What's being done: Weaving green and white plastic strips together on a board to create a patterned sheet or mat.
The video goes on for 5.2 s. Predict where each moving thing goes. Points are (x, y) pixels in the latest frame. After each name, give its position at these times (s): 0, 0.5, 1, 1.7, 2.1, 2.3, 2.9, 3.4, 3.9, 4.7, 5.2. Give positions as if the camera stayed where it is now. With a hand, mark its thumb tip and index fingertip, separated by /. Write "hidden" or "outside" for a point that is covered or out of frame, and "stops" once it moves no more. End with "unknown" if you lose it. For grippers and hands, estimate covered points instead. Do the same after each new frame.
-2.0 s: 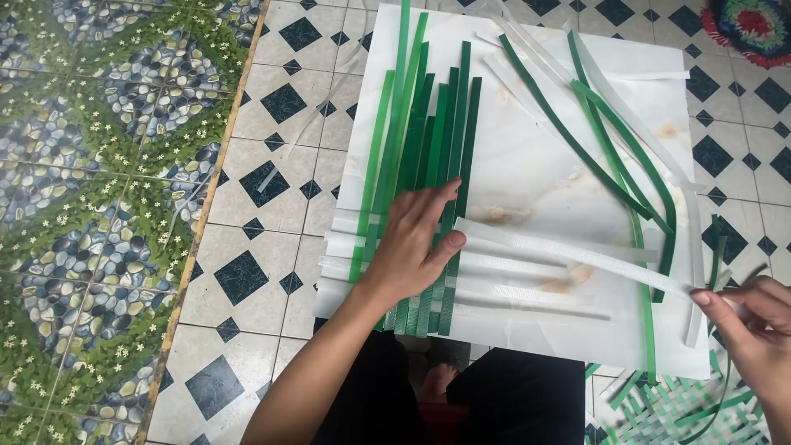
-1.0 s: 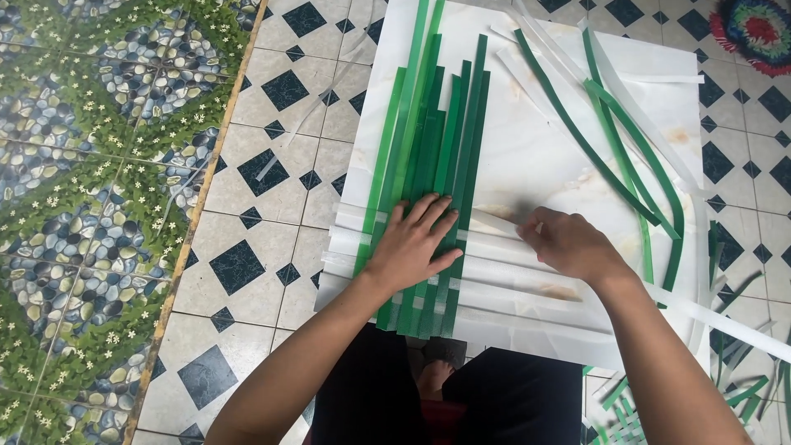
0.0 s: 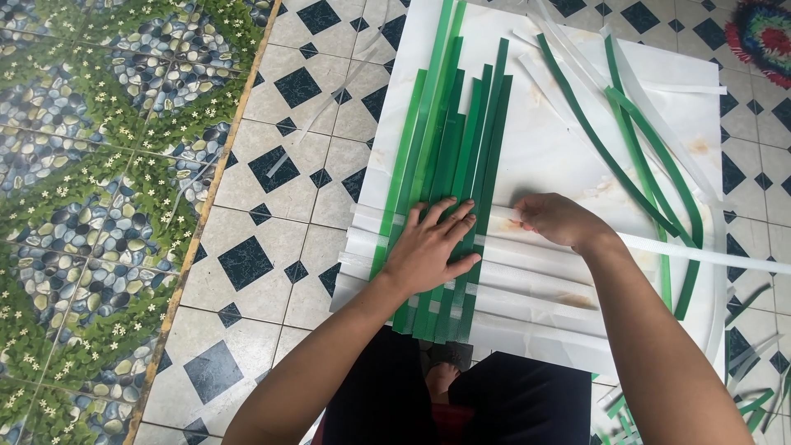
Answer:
long white plastic strip: (661, 247) (661, 267) (657, 253) (642, 263) (640, 262) (638, 263) (639, 263) (642, 256) (642, 263) (650, 246) (645, 265)
left hand: (476, 256)/(472, 220) (478, 258)/(474, 220) (477, 258)/(474, 220) (480, 261)/(467, 214) (486, 265)/(464, 213) (489, 266)/(465, 213) (487, 264)/(467, 210) (487, 265)/(466, 205) (487, 264)/(470, 206) (467, 229)/(471, 202) (471, 235)/(466, 208)
right hand: (527, 216)/(515, 222) (515, 215)/(506, 219) (507, 208)/(499, 210) (497, 210)/(500, 205) (503, 203)/(502, 196) (503, 199)/(505, 194) (498, 203)/(498, 196) (500, 200)/(490, 198) (504, 211)/(503, 195) (505, 209)/(506, 195) (487, 197)/(503, 200)

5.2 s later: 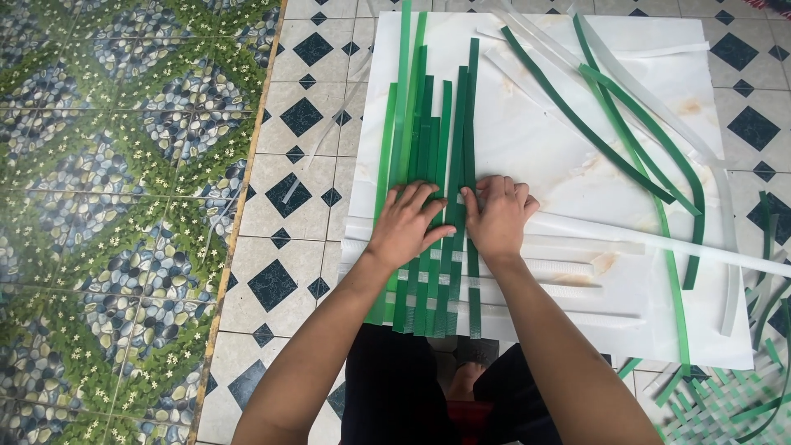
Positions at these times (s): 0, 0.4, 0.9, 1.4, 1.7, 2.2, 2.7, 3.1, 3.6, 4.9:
long white plastic strip: (630, 235) (631, 238) (631, 247) (625, 254) (626, 251) (621, 251) (621, 237) (620, 229) (617, 226) (620, 219)
left hand: (451, 229)/(443, 204) (455, 229)/(444, 204) (455, 229)/(446, 204) (444, 215)/(445, 204) (441, 192)/(450, 176) (445, 187)/(449, 176) (447, 175)/(450, 177) (440, 176)/(443, 176) (436, 185)/(427, 151) (434, 171)/(428, 175)
right hand: (465, 191)/(481, 191) (487, 190)/(488, 190) (486, 209)/(486, 200) (485, 193)/(486, 193) (487, 192)/(487, 193) (489, 192)/(489, 192) (490, 190)/(492, 191) (483, 194)/(487, 194) (479, 192)/(490, 181) (445, 221)/(440, 193)

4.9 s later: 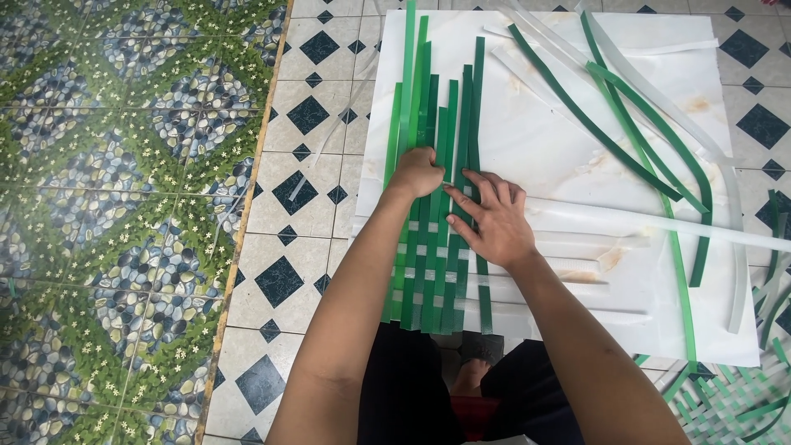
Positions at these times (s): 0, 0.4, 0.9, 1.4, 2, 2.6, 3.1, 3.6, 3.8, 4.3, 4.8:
long white plastic strip: (624, 216) (621, 211) (612, 211) (611, 207) (606, 204) (604, 202) (602, 202) (601, 204) (597, 205) (591, 206) (585, 205)
left hand: (439, 169)/(433, 172) (428, 172)/(437, 167) (427, 175)/(437, 171) (426, 174)/(438, 172) (411, 157)/(411, 142) (419, 164)/(410, 154) (427, 171)/(412, 162) (424, 166)/(416, 175) (408, 170)/(418, 171) (410, 167)/(422, 167) (404, 164)/(416, 156)

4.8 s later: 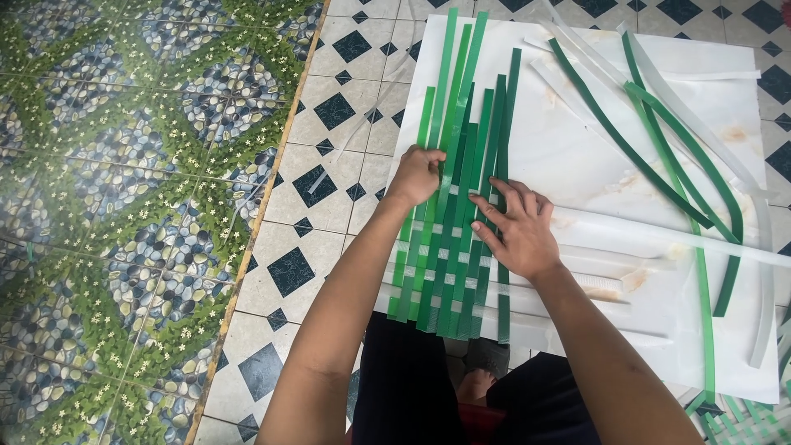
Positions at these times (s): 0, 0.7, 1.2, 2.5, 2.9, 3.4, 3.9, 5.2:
long white plastic strip: (618, 224) (612, 223) (606, 221) (604, 222) (599, 223) (597, 226) (594, 230) (593, 232)
left hand: (433, 166)/(446, 160) (436, 169)/(421, 155) (432, 160)/(424, 155) (427, 170)/(423, 167) (416, 172)/(425, 170) (414, 171)/(425, 169) (400, 166)/(413, 160) (407, 209)/(399, 207)

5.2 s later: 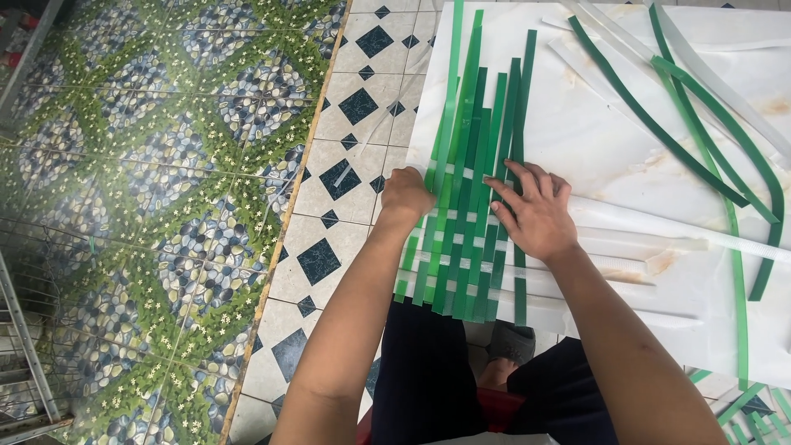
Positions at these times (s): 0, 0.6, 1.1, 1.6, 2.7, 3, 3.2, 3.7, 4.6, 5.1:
long white plastic strip: (612, 214) (613, 216) (614, 214) (606, 211) (581, 203) (580, 212) (581, 213) (580, 216) stops
left hand: (421, 196)/(414, 194) (426, 189)/(422, 186) (453, 201)/(434, 166) (465, 213)/(437, 158) (463, 212)/(427, 175) (465, 214)/(422, 184) (470, 213)/(455, 174) (462, 207)/(454, 180) (465, 210)/(438, 176) (465, 212)/(433, 180)
right hand: (493, 203)/(488, 183) (493, 204)/(487, 184) (495, 205)/(487, 185) (491, 205)/(487, 184) (484, 209)/(515, 166) (485, 212)/(511, 170) (483, 212)/(509, 169) (492, 202)/(518, 169) (495, 205)/(511, 176) (516, 197)/(506, 176)

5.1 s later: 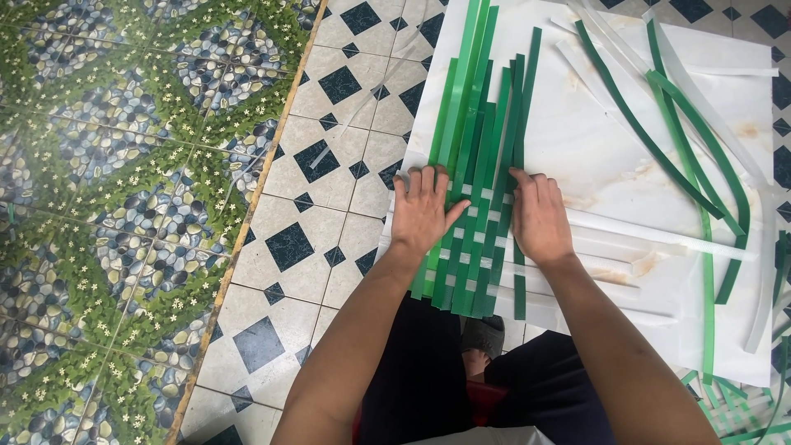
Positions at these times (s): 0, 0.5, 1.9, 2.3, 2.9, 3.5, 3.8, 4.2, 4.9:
left hand: (467, 205)/(437, 169) (481, 214)/(483, 182) (489, 249)/(498, 181) (485, 257)/(496, 190) stops
right hand: (520, 193)/(513, 171) (515, 185)/(512, 185) (506, 240)/(516, 184) (498, 233)/(514, 185) (511, 174)/(514, 144) (511, 162)/(537, 142) (515, 151)/(527, 133) (523, 151)/(532, 133) (529, 150)/(535, 138)

